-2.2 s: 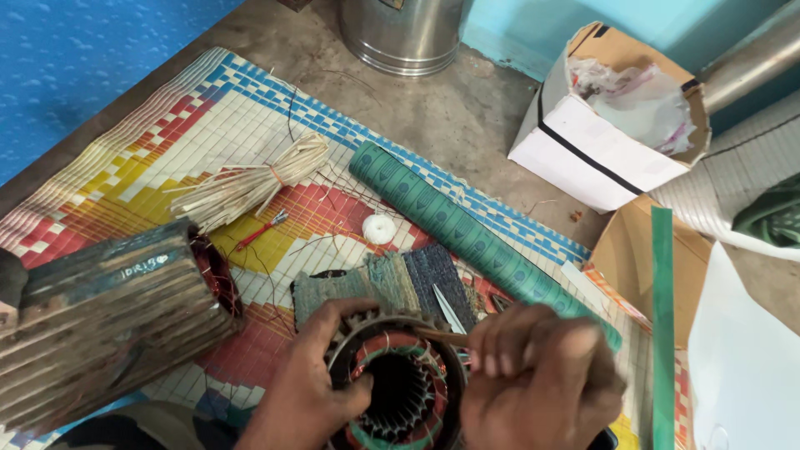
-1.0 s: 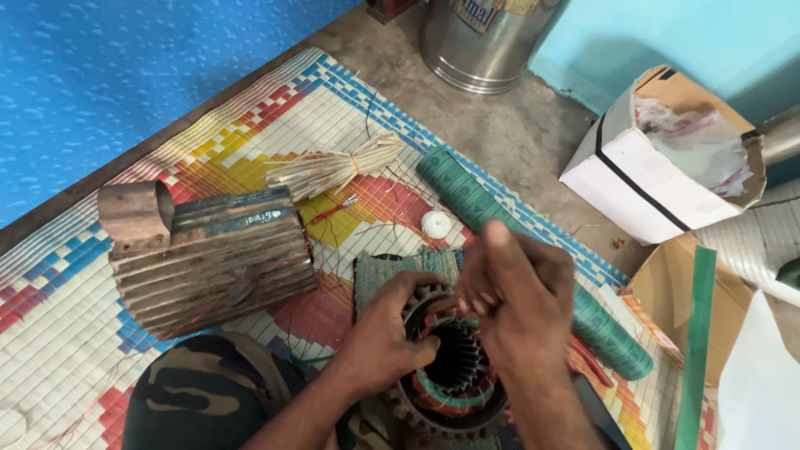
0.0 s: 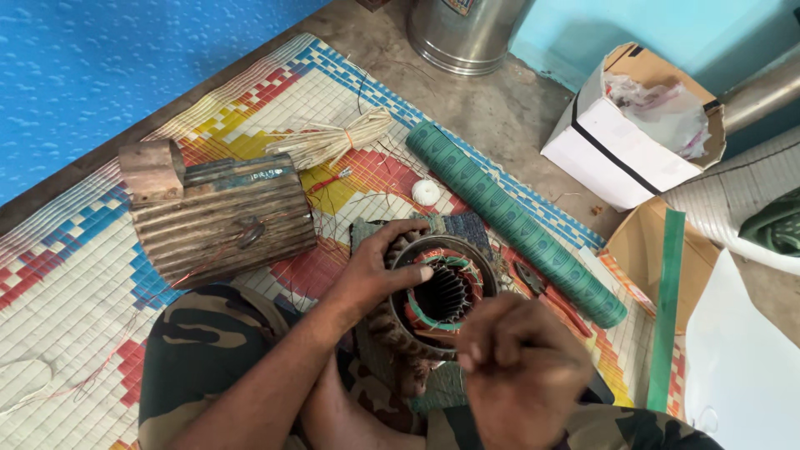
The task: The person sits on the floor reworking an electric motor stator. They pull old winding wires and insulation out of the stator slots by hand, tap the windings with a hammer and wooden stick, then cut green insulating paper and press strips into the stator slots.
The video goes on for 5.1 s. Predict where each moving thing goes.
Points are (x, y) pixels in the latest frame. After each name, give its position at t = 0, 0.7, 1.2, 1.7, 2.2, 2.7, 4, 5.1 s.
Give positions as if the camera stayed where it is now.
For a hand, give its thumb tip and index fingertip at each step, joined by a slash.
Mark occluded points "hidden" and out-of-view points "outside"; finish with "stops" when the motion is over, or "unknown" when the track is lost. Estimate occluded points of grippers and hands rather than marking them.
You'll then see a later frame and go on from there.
wooden stick: (444, 337) (452, 352) (464, 349) (482, 336) (468, 357) (498, 335) (466, 396) (466, 396)
small metal hammer: hidden (513, 306) (513, 306) (513, 306) (513, 306) hidden (539, 313) (489, 283)
left hand: (429, 275)/(427, 228) (423, 274)/(422, 228) (422, 274)/(419, 228) (420, 276)/(418, 229) (421, 278)/(418, 230) (421, 278)/(421, 231) (424, 247)/(421, 229) (411, 233)/(429, 230)
right hand: (563, 354)/(508, 364) (514, 353)/(492, 393) (557, 332)/(540, 377) (613, 288)/(576, 332) (597, 373)/(559, 406) (604, 279)/(579, 335) (523, 323)/(533, 334) (554, 320)/(539, 289)

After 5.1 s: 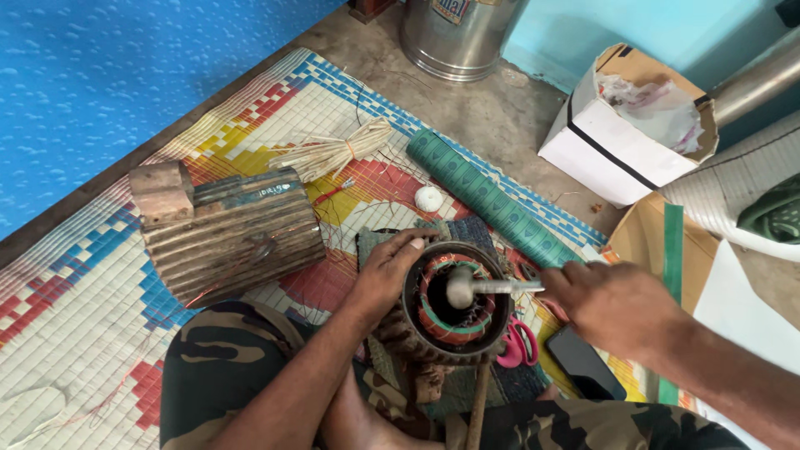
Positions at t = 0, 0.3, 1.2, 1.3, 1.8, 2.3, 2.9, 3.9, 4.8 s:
small ribbed motor stator with laced copper windings: (450, 306) (450, 304) (461, 373) (459, 373) (457, 364) (449, 353) (446, 335) (432, 304) (431, 307)
small metal hammer: (498, 286) (486, 287) (474, 421) (486, 415) (451, 408) (439, 381) (499, 367) (513, 295) (506, 304)
left hand: (420, 242)/(436, 237) (424, 235)/(439, 232) (479, 314)/(486, 309) (482, 318)/(489, 310) (469, 303)/(476, 298) (453, 282)/(466, 281) (436, 255)/(458, 266) (433, 276)/(436, 238) (435, 280)/(437, 240)
right hand: (565, 321)/(548, 290) (532, 310)/(541, 289) outside outside outside outside (522, 432)/(536, 412) (510, 322)/(525, 326) (486, 224)/(487, 189)

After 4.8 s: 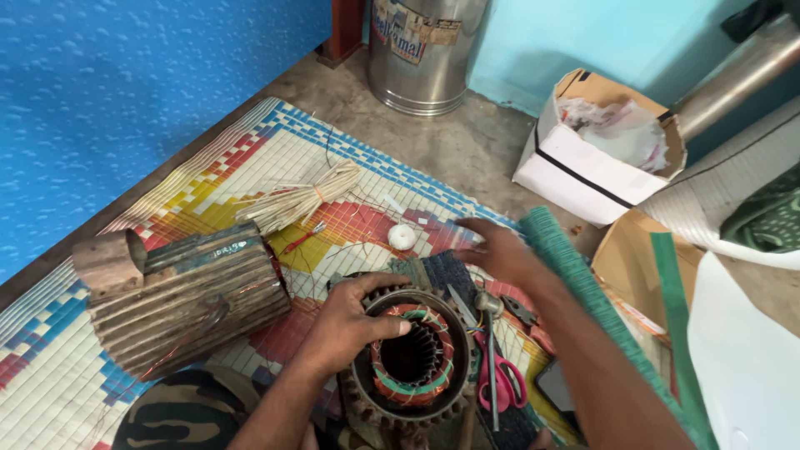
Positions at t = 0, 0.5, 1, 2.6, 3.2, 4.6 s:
small ribbed motor stator with laced copper windings: (408, 355) (409, 356) (407, 341) (446, 185) stops
large ribbed motor stator with terminal box: (188, 297) (188, 297) (188, 297) (188, 297) (188, 297) (347, 319)
left hand: (405, 329)/(407, 285) (406, 332)/(408, 286) (345, 274)/(379, 277) (424, 128)/(405, 148) (19, 269)/(10, 294) (340, 272)/(297, 303)
right hand: (462, 259)/(461, 223) (515, 272)/(512, 245) (360, 382)/(395, 351) (480, 149)/(499, 190) (328, 215)/(332, 231) (432, 313)/(414, 317)

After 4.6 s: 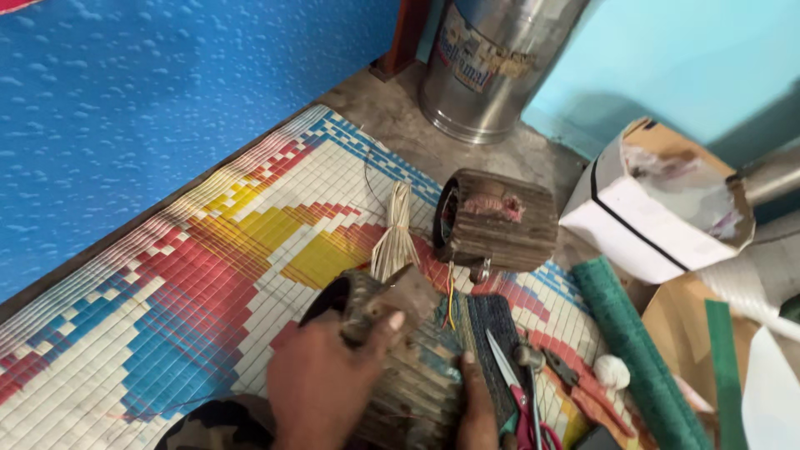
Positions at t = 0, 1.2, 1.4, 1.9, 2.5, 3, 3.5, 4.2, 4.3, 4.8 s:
large ribbed motor stator with terminal box: (390, 363) (484, 436) (485, 440) (487, 441) (493, 442) outside stops
folded green insulating paper strip: (724, 373) (724, 373) (724, 373) (722, 356) (731, 326) outside outside outside outside outside
left hand: (401, 321)/(346, 345) outside/(495, 440) outside/(497, 445) outside outside outside outside outside outside outside
right hand: (472, 360)/(447, 358) (639, 433)/(627, 430) (597, 427)/(592, 422) (703, 380)/(700, 378) (742, 377)/(749, 375) outside (651, 439)/(641, 405) outside outside outside

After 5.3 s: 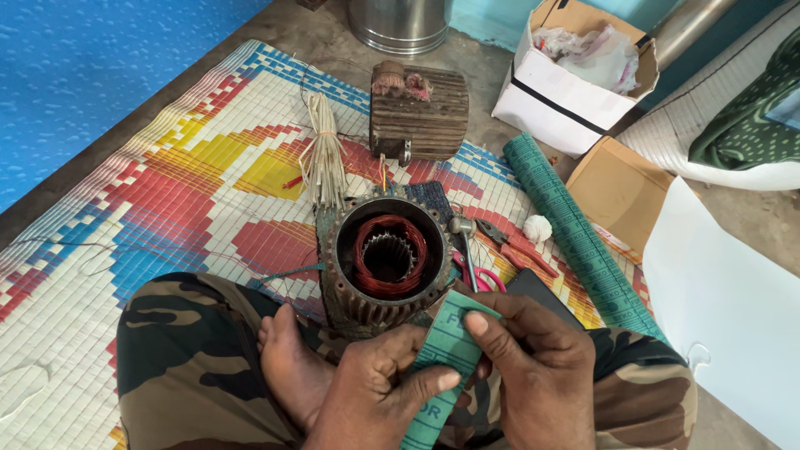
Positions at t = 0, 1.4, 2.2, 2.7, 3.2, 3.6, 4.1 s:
folded green insulating paper strip: (444, 369) (553, 190) (562, 183) (551, 199) (547, 194) (541, 199) (519, 211)
left hand: (455, 378)/(457, 347) (375, 246)/(324, 204) (384, 240)/(414, 193) (397, 292)/(392, 211) (399, 286)/(388, 228) (405, 288)/(389, 219) (399, 278)/(388, 227)
right hand: (476, 320)/(473, 303) (503, 268)/(505, 253) (491, 279)/(492, 269) (509, 278)/(509, 275) (501, 279)/(502, 276) (495, 280)/(496, 279) (484, 285)/(485, 281)

